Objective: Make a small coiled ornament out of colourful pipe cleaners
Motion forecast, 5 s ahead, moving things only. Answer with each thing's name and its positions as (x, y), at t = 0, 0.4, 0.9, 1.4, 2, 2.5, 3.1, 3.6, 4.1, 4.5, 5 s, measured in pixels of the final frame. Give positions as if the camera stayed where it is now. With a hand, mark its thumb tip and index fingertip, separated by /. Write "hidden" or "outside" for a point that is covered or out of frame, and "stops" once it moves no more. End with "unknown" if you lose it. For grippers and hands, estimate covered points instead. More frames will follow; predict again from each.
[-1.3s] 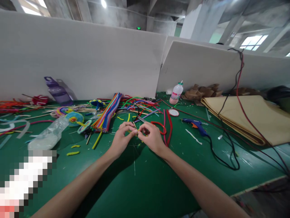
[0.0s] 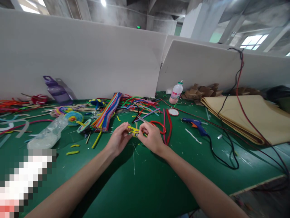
yellow coiled pipe cleaner ornament: (135, 132) (137, 134) (138, 139) (137, 136) (138, 135) (137, 138) (138, 140) (139, 139) (139, 130) (139, 133) (139, 135)
left hand: (129, 123)/(130, 127) (134, 133)/(138, 132) (137, 137)/(139, 139) (136, 133)/(137, 136) (136, 134)/(139, 134) (138, 133)/(138, 137) (139, 135)/(138, 140) (137, 136)/(141, 132) (135, 129)/(136, 130) (137, 131)/(137, 134) (136, 133)/(136, 135)
right hand: (141, 132)/(141, 133) (140, 133)/(140, 134) (142, 137)/(141, 138) (141, 134)/(140, 135) (142, 132)/(141, 133) (142, 133)/(140, 133) (141, 135)/(140, 137) (141, 133)/(142, 135) (143, 126)/(143, 128) (142, 129)/(143, 131) (143, 130)/(142, 132)

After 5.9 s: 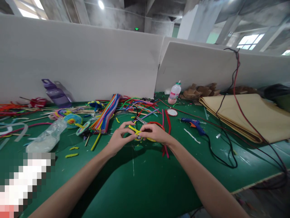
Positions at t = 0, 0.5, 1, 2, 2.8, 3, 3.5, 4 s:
yellow coiled pipe cleaner ornament: (138, 136) (139, 135) (140, 128) (138, 133) (137, 135) (137, 134) (136, 131) (136, 130)
left hand: (136, 136)/(136, 137) (137, 137)/(134, 139) (133, 130)/(133, 127) (136, 135)/(134, 135) (136, 138)/(134, 137) (135, 136)/(135, 135) (133, 131)/(132, 131) (133, 131)/(132, 131)
right hand: (140, 134)/(140, 136) (139, 132)/(140, 135) (142, 126)/(142, 127) (139, 134)/(145, 133) (139, 136)/(142, 135) (140, 134)/(143, 134) (143, 128)/(140, 131) (139, 130)/(140, 131)

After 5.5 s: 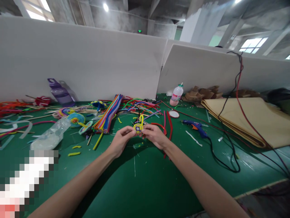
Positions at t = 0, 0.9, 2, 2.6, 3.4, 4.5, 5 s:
yellow coiled pipe cleaner ornament: (138, 128) (139, 132) (135, 129) (135, 129) (133, 128) (115, 117) (119, 121)
left hand: (135, 132)/(135, 132) (137, 134)/(136, 135) (135, 132)/(132, 133) (135, 131)/(133, 133) (135, 132)/(133, 132) (116, 121)/(115, 121) (118, 123)/(117, 123)
right hand: (142, 131)/(141, 131) (142, 133)/(140, 131) (149, 124)/(148, 125) (142, 130)/(143, 127) (148, 122)/(147, 123) (148, 131)/(152, 120) (148, 131)/(150, 120)

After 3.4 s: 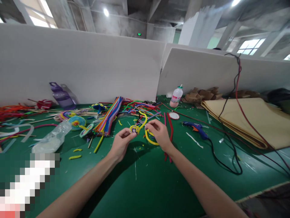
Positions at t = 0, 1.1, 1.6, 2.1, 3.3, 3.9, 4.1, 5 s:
yellow coiled pipe cleaner ornament: (134, 130) (116, 120) (120, 124) (124, 127) (126, 125) (133, 130) (135, 132) (137, 134)
scissors with red and yellow handles: (144, 124) (148, 122) (144, 125) (142, 128) (151, 120) (140, 128) stops
left hand: (136, 134)/(133, 134) (117, 124)/(115, 123) (118, 126)/(118, 125) (122, 130)/(122, 127) (124, 128)/(124, 127) (133, 134)/(132, 133) (136, 137)/(134, 138) (139, 139)/(137, 141)
right hand: (149, 124)/(148, 126) (149, 133)/(153, 122) (148, 133)/(150, 122) (149, 134)/(149, 124) (150, 127)/(155, 119) (143, 130)/(142, 130) (141, 132)/(141, 133) (143, 135)/(142, 135)

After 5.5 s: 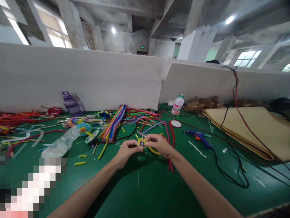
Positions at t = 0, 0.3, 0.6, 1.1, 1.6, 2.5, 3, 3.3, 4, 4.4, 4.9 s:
left hand: (143, 149)/(142, 149) (143, 149)/(142, 149) (142, 147)/(141, 148) (140, 143)/(140, 145) (141, 145)/(139, 144) (140, 144)/(138, 144) (141, 144)/(141, 144) (141, 145)/(139, 146) (143, 147)/(140, 147) stops

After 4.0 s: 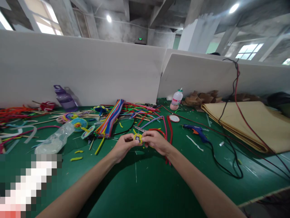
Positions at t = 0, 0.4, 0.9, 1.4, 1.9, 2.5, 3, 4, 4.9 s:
left hand: (140, 142)/(137, 142) (140, 142)/(136, 142) (140, 142)/(136, 142) (139, 141)/(136, 141) (137, 138)/(137, 140) (138, 139)/(136, 134) (137, 139)/(136, 134) (137, 139)/(137, 135) (136, 140)/(136, 140)
right hand: (141, 139)/(141, 139) (143, 139)/(142, 140) (144, 138)/(143, 139) (144, 133)/(142, 137) (143, 136)/(144, 137) (143, 133)/(142, 135) (143, 135)/(143, 132) (144, 133)/(141, 134) (142, 138)/(142, 138)

